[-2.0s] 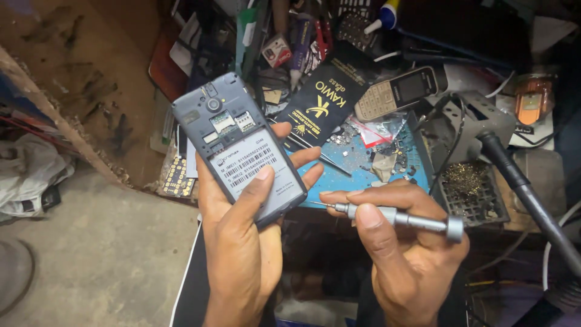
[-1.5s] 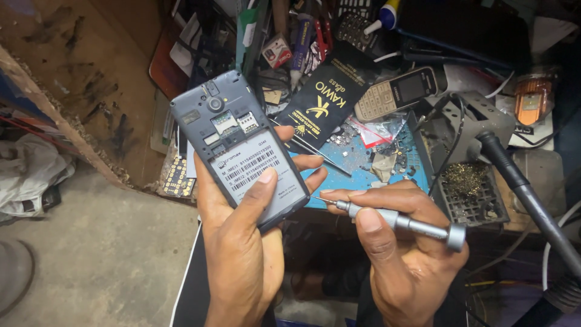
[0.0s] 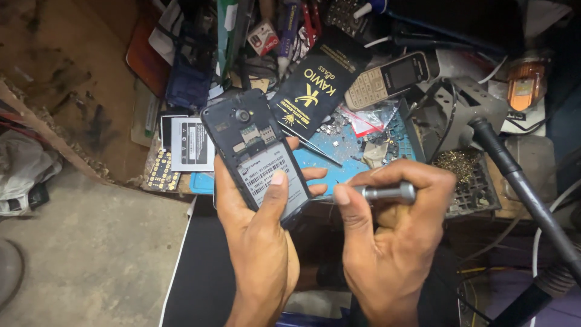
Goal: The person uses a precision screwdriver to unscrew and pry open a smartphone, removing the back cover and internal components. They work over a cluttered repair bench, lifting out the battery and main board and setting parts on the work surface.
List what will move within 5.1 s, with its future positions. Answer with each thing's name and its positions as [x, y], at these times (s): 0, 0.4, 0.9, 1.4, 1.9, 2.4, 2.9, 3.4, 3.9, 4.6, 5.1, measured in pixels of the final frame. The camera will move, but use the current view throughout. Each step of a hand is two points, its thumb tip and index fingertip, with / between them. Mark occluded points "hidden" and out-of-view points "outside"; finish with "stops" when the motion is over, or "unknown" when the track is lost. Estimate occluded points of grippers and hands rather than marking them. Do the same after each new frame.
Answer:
dark smartphone with white barcode label: [257, 158] [244, 154] [245, 155] [251, 158] [248, 157] [248, 155] [251, 155] stops
silver precision screwdriver: [374, 193] [355, 191] [359, 196] [386, 181] [361, 177] [359, 178] [359, 181] [352, 179] [349, 183] [342, 181] [344, 185]
left hand: [282, 172]/[253, 130] [271, 168]/[243, 130] [270, 167]/[242, 127] [277, 165]/[243, 134] [277, 164]/[231, 136] [278, 164]/[231, 135] [279, 164]/[238, 134] [279, 165]/[244, 133] stops
right hand: [343, 189]/[386, 178] [329, 205]/[374, 178] [334, 212]/[382, 182] [364, 181]/[411, 157] [343, 181]/[378, 159] [341, 181]/[372, 159] [344, 169]/[369, 173] [339, 167]/[367, 169] [346, 168]/[369, 173] [338, 172]/[354, 166] [335, 174]/[350, 171]

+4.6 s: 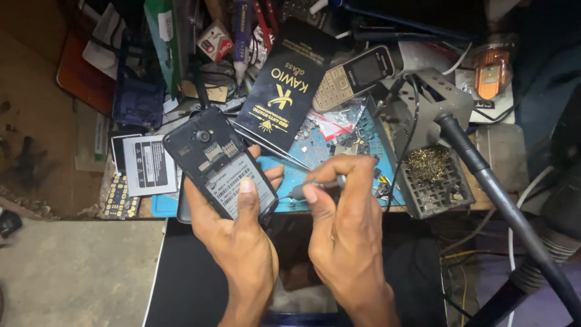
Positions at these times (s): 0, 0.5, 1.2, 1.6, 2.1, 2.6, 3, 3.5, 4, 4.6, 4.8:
dark smartphone with white barcode label: [221, 167] [221, 167] [221, 168] [221, 166] [222, 166] [223, 165] [225, 166] [239, 163] stops
silver precision screwdriver: [316, 188] [317, 192] [320, 186] [321, 192] [323, 186] [324, 186] [329, 188] [345, 185] stops
left hand: [251, 178]/[210, 146] [250, 175]/[209, 145] [249, 177]/[211, 146] [249, 176]/[211, 145] [251, 176]/[214, 144] [250, 174]/[218, 142] [252, 172]/[223, 142] [265, 174]/[239, 141] [267, 168]/[244, 139] stops
right hand: [310, 179]/[327, 170] [306, 183]/[323, 176] [300, 193]/[329, 165] [301, 204]/[313, 174] [306, 190]/[327, 163] [310, 181]/[329, 163] [307, 190]/[329, 160] [325, 184]/[358, 167] [332, 176]/[348, 166] [329, 192]/[348, 172] [333, 177]/[353, 172]

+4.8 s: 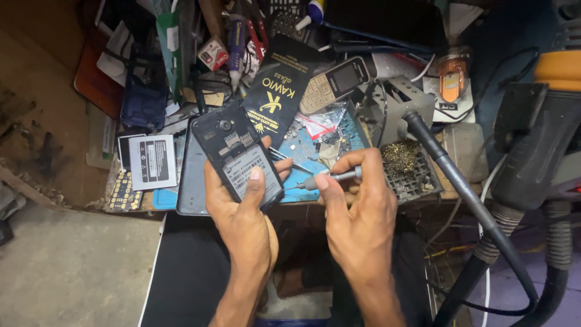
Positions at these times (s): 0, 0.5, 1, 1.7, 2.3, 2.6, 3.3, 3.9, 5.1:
dark smartphone with white barcode label: [237, 158] [237, 159] [255, 170] [260, 175] [256, 176] [258, 177] [273, 174] [261, 172] [223, 170]
silver precision screwdriver: [329, 179] [348, 175] [366, 175] [362, 174] [349, 188] [343, 195] [366, 187] [360, 189] hidden
left hand: [260, 165]/[239, 140] [259, 164]/[238, 139] [287, 178]/[265, 156] [295, 181]/[275, 161] [288, 181]/[268, 164] [288, 182]/[268, 166] [292, 175]/[279, 159] [268, 171]/[270, 153] [199, 172]/[236, 153]
right hand: [320, 174]/[338, 169] [341, 179]/[358, 157] [359, 173]/[382, 150] [357, 173]/[376, 151] [330, 182]/[333, 165] [305, 189]/[306, 180] [335, 172]/[334, 167] [330, 173]/[324, 164] [344, 169]/[336, 151]

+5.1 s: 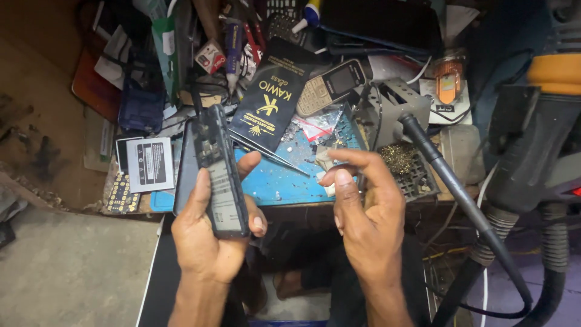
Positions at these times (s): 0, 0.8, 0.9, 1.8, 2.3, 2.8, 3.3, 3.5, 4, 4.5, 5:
dark smartphone with white barcode label: [221, 172] [181, 168] [188, 168] [209, 174] [210, 174] [219, 174] [237, 172] [240, 170] [258, 173] [253, 176] [251, 178]
silver precision screwdriver: hidden [391, 204] [391, 206] [390, 212] [383, 215] [391, 203] [335, 213] [328, 209] [312, 207] [312, 204] [275, 228]
left hand: [196, 174]/[233, 155] [197, 177]/[186, 147] [214, 179]/[200, 150] [241, 185]/[221, 159] [234, 182]/[220, 156] [211, 173]/[224, 148] [207, 170]/[244, 154] [196, 170]/[245, 153] [224, 173]/[271, 163] [223, 171]/[262, 163] [224, 170]/[247, 142]
right hand: [340, 171]/[333, 153] [396, 168]/[365, 181] [402, 177]/[370, 189] [358, 201]/[343, 188] [347, 213]/[333, 192] [355, 187]/[337, 182] [294, 210]/[285, 205] [279, 209]/[283, 202] [285, 205]/[289, 207] [285, 208]/[296, 204] [249, 245]/[259, 223]

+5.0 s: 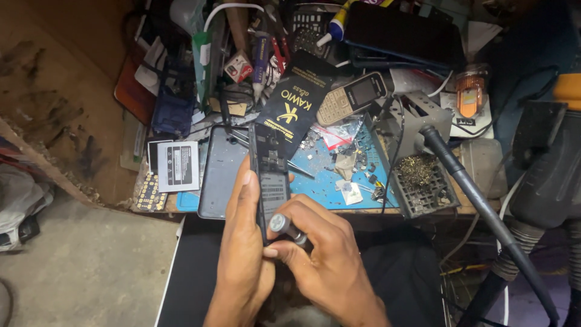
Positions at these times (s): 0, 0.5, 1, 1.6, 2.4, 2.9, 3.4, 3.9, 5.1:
dark smartphone with white barcode label: [271, 183] [276, 185] [279, 190] [279, 194] [279, 195] [288, 187] [328, 188] [337, 190] [332, 191]
silver precision screwdriver: [292, 233] [304, 230] [329, 228] [367, 223] [369, 231] [366, 215] [380, 223] [370, 236] [354, 231]
left hand: [245, 174]/[268, 149] [248, 179]/[282, 181] [251, 179]/[274, 160] [244, 174]/[291, 174] [243, 179]/[279, 176] [283, 188]/[277, 146] [337, 218]/[318, 158] [314, 230]/[328, 182] [302, 217]/[325, 186]
right hand: [266, 248]/[277, 227] [272, 247]/[285, 234] [291, 241]/[296, 234] [324, 229]/[319, 219] [323, 236]/[321, 224] [318, 214]/[322, 186] [335, 213]/[332, 210] [323, 212]/[335, 221] [313, 214]/[329, 219]

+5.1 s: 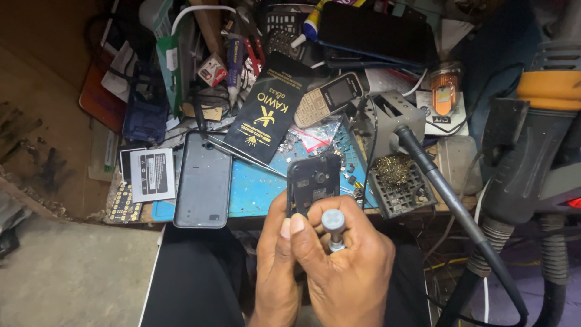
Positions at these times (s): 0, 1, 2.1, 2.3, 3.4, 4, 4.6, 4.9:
dark smartphone with white barcode label: [312, 193] [289, 214] [287, 215] [292, 216] [292, 217] [295, 216] [307, 217] [306, 212]
silver precision screwdriver: [335, 233] [390, 218] [363, 219] [364, 217] [363, 216] [367, 218] [367, 219] [380, 220]
left hand: [282, 222]/[307, 188] [242, 207]/[288, 179] [248, 215]/[282, 182] [259, 220]/[288, 186] [252, 220]/[287, 185] [262, 229]/[288, 191] [275, 241]/[304, 194] [283, 236]/[306, 191]
right hand: [294, 218]/[310, 222] [342, 197]/[340, 192] [326, 199]/[318, 201] [321, 200]/[319, 203] [328, 202]/[324, 209] [329, 201]/[324, 197] [336, 204]/[328, 198] [334, 201]/[336, 189]

